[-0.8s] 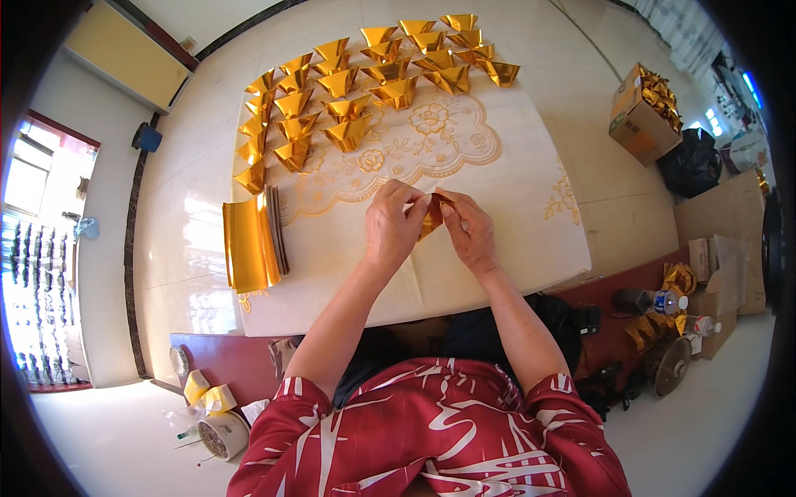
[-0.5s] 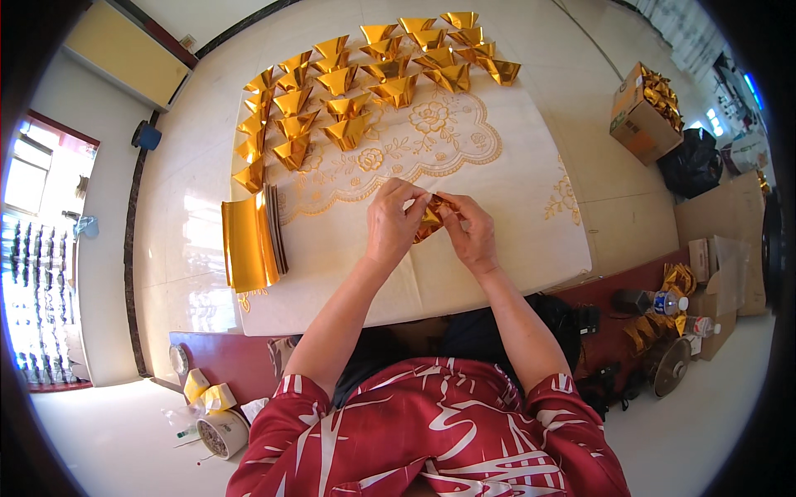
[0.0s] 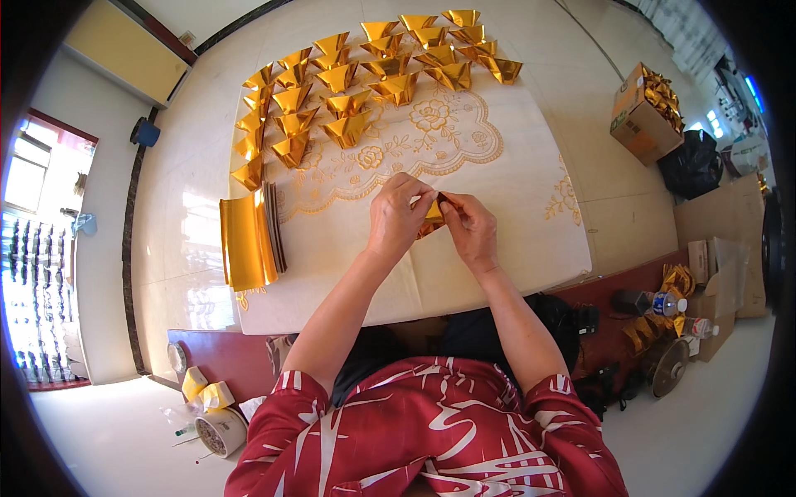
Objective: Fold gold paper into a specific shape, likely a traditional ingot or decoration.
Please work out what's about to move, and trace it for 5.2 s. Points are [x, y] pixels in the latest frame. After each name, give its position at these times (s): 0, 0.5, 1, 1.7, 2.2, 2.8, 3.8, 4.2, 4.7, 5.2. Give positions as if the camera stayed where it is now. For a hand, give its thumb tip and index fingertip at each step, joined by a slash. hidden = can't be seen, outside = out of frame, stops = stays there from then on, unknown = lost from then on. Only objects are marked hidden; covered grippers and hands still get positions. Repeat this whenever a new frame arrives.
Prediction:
folded gold paper ingot: [433, 216] [435, 216] [440, 206] [442, 206] [438, 207] [442, 204] [440, 192] [439, 197] [431, 200] [431, 210]
left hand: [430, 195]/[425, 195] [421, 203]/[415, 187] [427, 226]/[412, 192] [425, 225]/[418, 192] [423, 226]/[416, 192] [432, 223]/[415, 192] [432, 214]/[418, 194] [423, 219]/[410, 194] [411, 216]/[409, 206] [407, 217]/[408, 209]
right hand: [444, 206]/[443, 195] [455, 199]/[454, 191] [459, 196]/[457, 188] [457, 201]/[456, 193] [459, 202]/[454, 192] [463, 196]/[462, 182] [448, 204]/[458, 180] [452, 201]/[466, 176] [450, 205]/[447, 191] [448, 209]/[448, 200]

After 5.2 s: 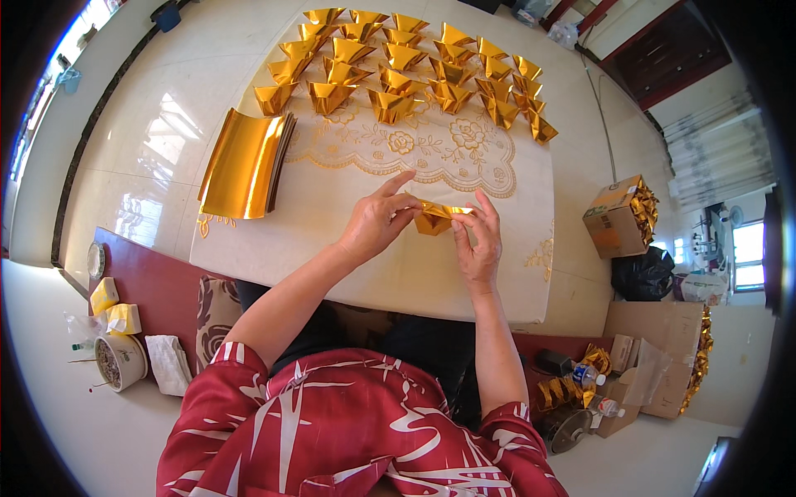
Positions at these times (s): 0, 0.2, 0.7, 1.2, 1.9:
folded gold paper ingot: [437, 216] [439, 208] [416, 207] [423, 184] [450, 180]
left hand: [411, 213]/[415, 206] [412, 218]/[408, 180] [420, 235]/[389, 174] [420, 208]/[393, 172] [432, 189]/[421, 171]
right hand: [452, 222]/[454, 214] [452, 224]/[454, 216] [437, 238]/[439, 227] [452, 233]/[459, 217] [473, 208]/[479, 199]

